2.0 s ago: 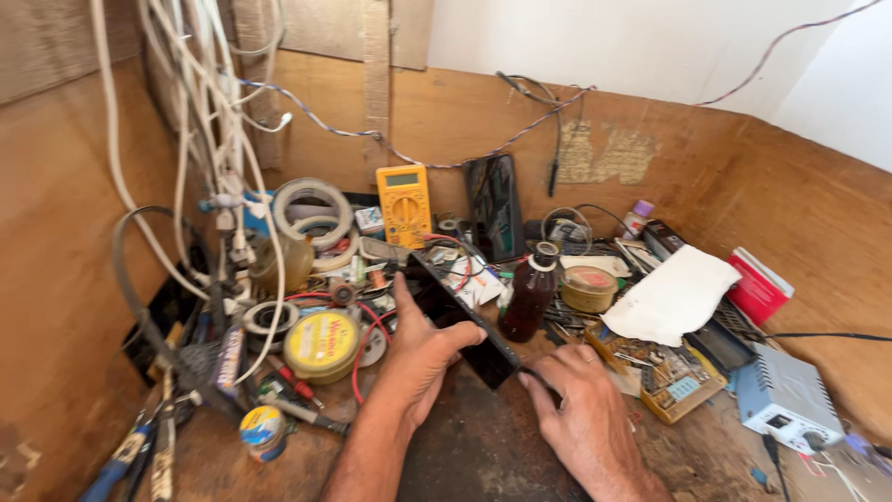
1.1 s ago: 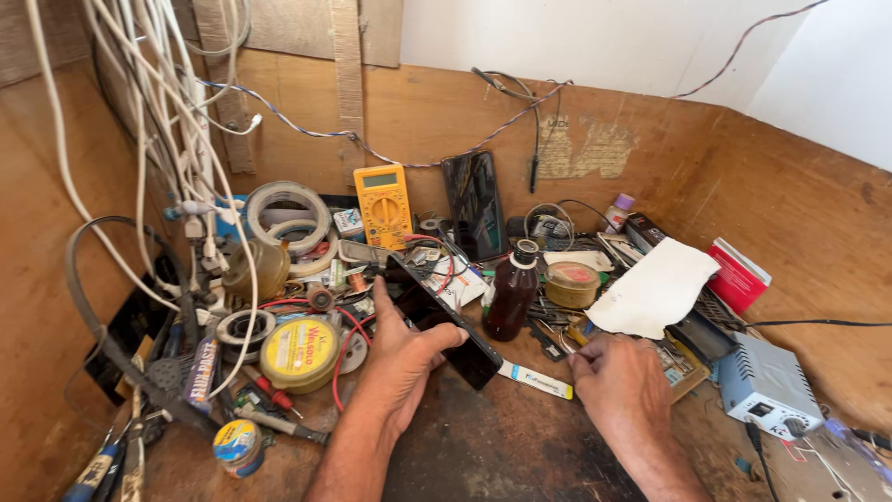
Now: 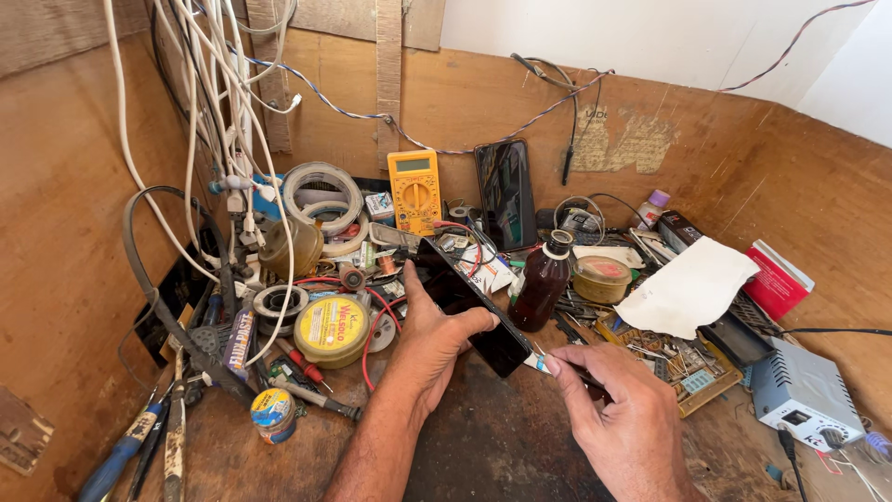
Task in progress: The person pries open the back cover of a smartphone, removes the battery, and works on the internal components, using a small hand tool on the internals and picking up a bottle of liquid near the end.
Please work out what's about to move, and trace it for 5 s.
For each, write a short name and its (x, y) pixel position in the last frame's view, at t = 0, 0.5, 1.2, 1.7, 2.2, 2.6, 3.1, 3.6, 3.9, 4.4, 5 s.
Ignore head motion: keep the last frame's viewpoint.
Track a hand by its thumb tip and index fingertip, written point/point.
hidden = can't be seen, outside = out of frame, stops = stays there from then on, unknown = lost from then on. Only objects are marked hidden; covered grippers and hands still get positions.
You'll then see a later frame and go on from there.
black smartphone body: (475, 304) (462, 299) (408, 265) (393, 266) (413, 270) (415, 278) (417, 282) (412, 287) (409, 287) (406, 290) (402, 292)
phone display panel with orange flex cable: (470, 308) (457, 303) (403, 268) (389, 269) (409, 274) (411, 282) (412, 286) (407, 291) (404, 292) (401, 294) (395, 297)
metal tweezers: (585, 376) (539, 334) (467, 309) (447, 304) (481, 308) (497, 338) (504, 350) (506, 359) (506, 361) (505, 364) (498, 369)
left hand: (489, 317)/(408, 265) (475, 318)/(403, 263) (420, 282)/(391, 232) (413, 268)/(379, 234) (431, 271)/(401, 246) (434, 279)/(382, 241) (434, 286)/(360, 249) (432, 292)/(352, 247) (431, 294)/(347, 250) (430, 296)/(345, 243) (430, 315)/(339, 249)
right hand: (554, 364)/(558, 349) (506, 344)/(520, 321) (441, 302)/(455, 305) (423, 293)/(440, 301) (479, 305)/(472, 291) (480, 323)/(482, 327) (479, 334)/(482, 340) (479, 339)/(481, 346) (479, 343)/(480, 346) (477, 344)/(479, 352) (464, 351)/(464, 364)

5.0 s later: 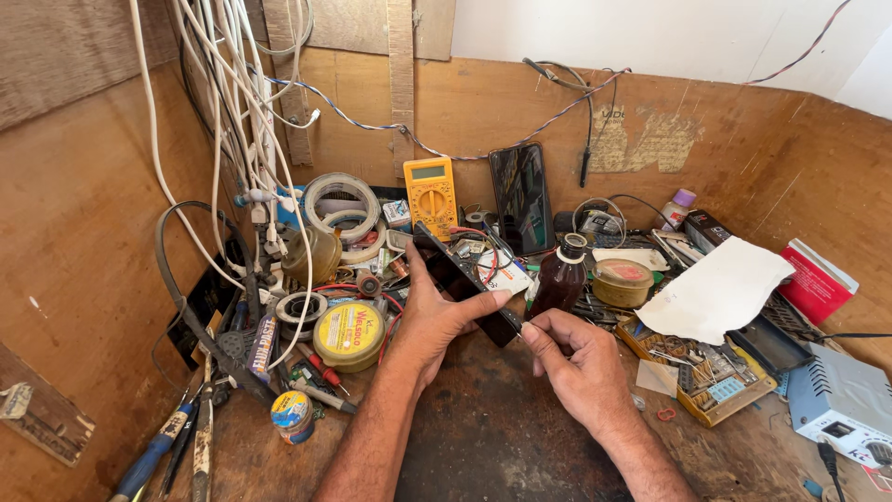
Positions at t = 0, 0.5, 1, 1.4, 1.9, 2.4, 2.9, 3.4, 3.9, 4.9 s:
left hand: (501, 296)/(408, 247) (501, 319)/(418, 239) (478, 314)/(417, 249) (478, 310)/(420, 246) (478, 303)/(417, 237) (483, 297)/(406, 244) (486, 297)/(402, 253) (489, 297)/(401, 256) (490, 302)/(408, 250) (515, 321)/(438, 244)
right hand: (526, 330)/(525, 343) (523, 330)/(522, 347) (518, 334)/(516, 350) (515, 332)/(516, 348) (517, 334)/(519, 347) (528, 324)/(531, 326) (529, 325)/(532, 327) (532, 323)/(534, 325) (533, 325)/(531, 329) (524, 333)/(523, 342)

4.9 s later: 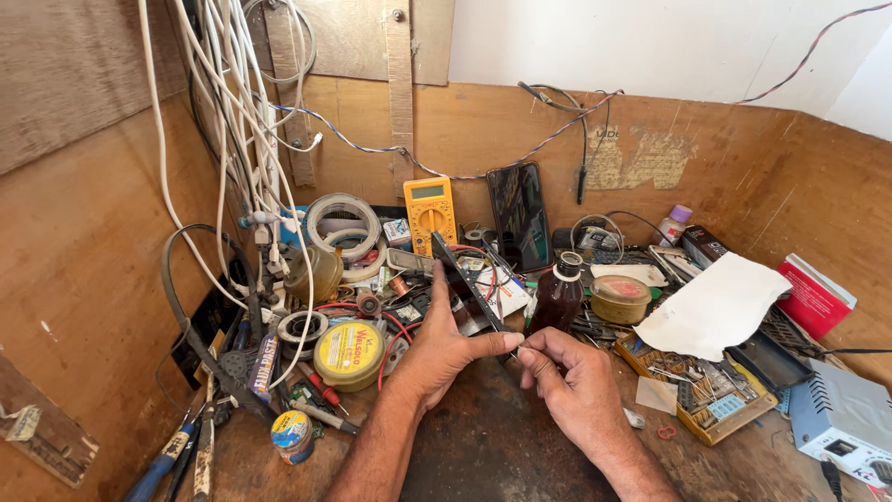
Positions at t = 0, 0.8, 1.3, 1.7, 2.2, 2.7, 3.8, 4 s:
black smartphone body: (472, 294) (486, 291) (490, 280) (506, 282) (502, 284) (503, 286) (487, 289) (490, 290)
phone display panel with orange flex cable: (467, 297) (480, 294) (484, 281) (499, 286) (494, 287) (497, 287) (481, 291) (484, 291)
white and blue flat pry tool: (608, 427) (608, 427) (608, 427) (608, 427) (608, 427) (608, 427) (584, 406) (580, 408)
metal tweezers: (555, 367) (569, 364) (611, 373) (592, 353) (579, 348) (578, 345) (725, 451) (725, 451)
left hand: (514, 341)/(439, 264) (523, 338)/(461, 257) (539, 345)/(456, 255) (557, 352)/(462, 257) (553, 353)/(461, 259) (535, 361)/(470, 261) (536, 354)/(448, 269) (537, 354)/(447, 267)
right hand: (524, 352)/(523, 361) (537, 346)/(536, 361) (578, 361)/(577, 361) (556, 338)/(561, 337) (549, 335)/(553, 338) (542, 329)/(539, 337) (575, 406)/(596, 402) (577, 396)/(599, 394)

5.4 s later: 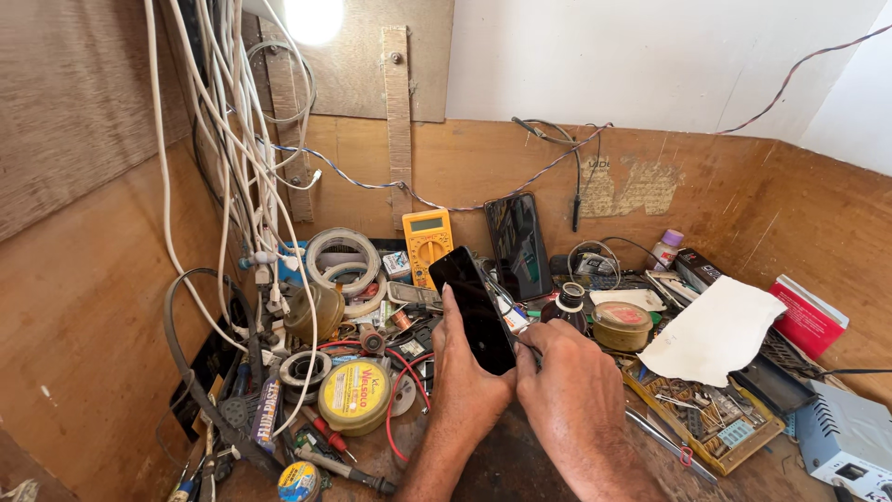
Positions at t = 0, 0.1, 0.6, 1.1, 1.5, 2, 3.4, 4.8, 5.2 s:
black smartphone body: (477, 310) (475, 310) (482, 311) (484, 309) (488, 309) (492, 312) (516, 316) (530, 334) (532, 336)
phone display panel with orange flex cable: (472, 311) (471, 311) (477, 312) (479, 311) (483, 310) (486, 313) (498, 322) (510, 340) (513, 342)
white and blue flat pry tool: (527, 344) (526, 345) (518, 346) (528, 355) (524, 340) (531, 346) (542, 336) hidden hidden
left hand: (527, 357)/(438, 287) (524, 354)/(436, 288) (528, 375)/(443, 286) (532, 371)/(446, 287) (535, 361)/(449, 285) (536, 376)/(450, 286) (536, 364)/(467, 292) (541, 368)/(484, 308) (542, 370)/(496, 314)
right hand: (523, 352)/(527, 340) (521, 351)/(523, 341) (521, 347)/(525, 344) (524, 344)/(528, 345) (525, 338)/(532, 332) (530, 333)/(532, 331) (543, 324)/(544, 324) (565, 379)/(565, 369) (565, 381)/(565, 373)

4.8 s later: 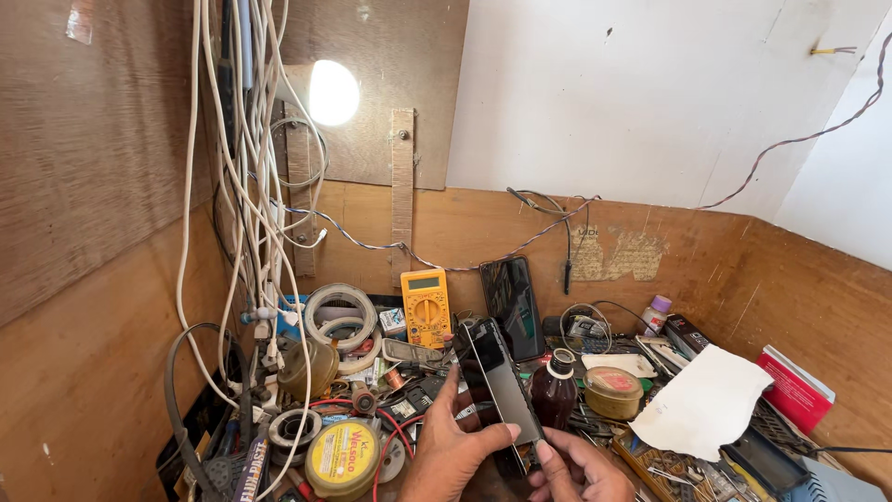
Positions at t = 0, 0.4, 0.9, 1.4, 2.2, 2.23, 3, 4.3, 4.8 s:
black smartphone body: (506, 393) (507, 395) (484, 400) (474, 406) (478, 409) (479, 411) (478, 414) (498, 403) (506, 400)
left hand: (511, 429)/(462, 365) (512, 431)/(472, 371) (477, 393)/(491, 383) (435, 388)/(482, 374) (440, 387)/(493, 378) (440, 387)/(492, 379) (443, 392)/(491, 381) (485, 396)/(497, 379) (514, 426)/(498, 380)
right hand: (541, 442)/(543, 432) (541, 445)/(542, 436) (502, 470)/(513, 443) (516, 461)/(517, 446) (526, 459)/(525, 451) (527, 461)/(525, 451) (522, 463)/(523, 445) (499, 483)/(520, 439) (517, 477)/(530, 442)

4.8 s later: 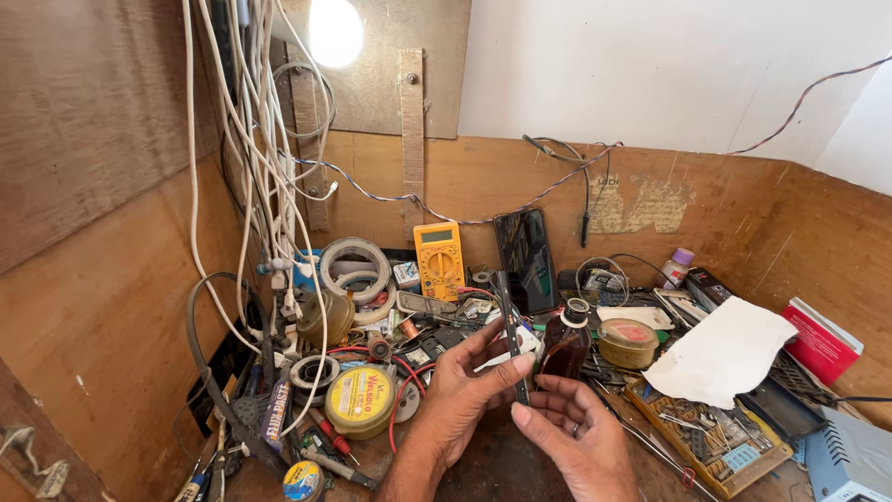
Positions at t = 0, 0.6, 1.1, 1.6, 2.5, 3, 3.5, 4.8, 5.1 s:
black smartphone body: (514, 340) (528, 347) (531, 331) (607, 315) (546, 331) (532, 342) (511, 364) (499, 398) (502, 402)
phone display panel with orange flex cable: (507, 342) (504, 353) (490, 361) (485, 359) (463, 343) (460, 322) (462, 365) stops
left hand: (520, 362)/(507, 321) (512, 355)/(516, 325) (487, 347)/(496, 330) (479, 346)/(484, 324) (444, 338)/(450, 318) (446, 288)/(454, 286) (445, 346)/(436, 320) (485, 416)/(484, 386) (487, 422)/(487, 386)
right hand: (524, 411)/(539, 381) (551, 400)/(549, 382) (549, 394)/(561, 371) (602, 385)/(627, 357) (542, 406)/(599, 364) (521, 415)/(583, 369) (507, 428)/(565, 384) (532, 427)/(532, 408) (535, 429)/(532, 411)

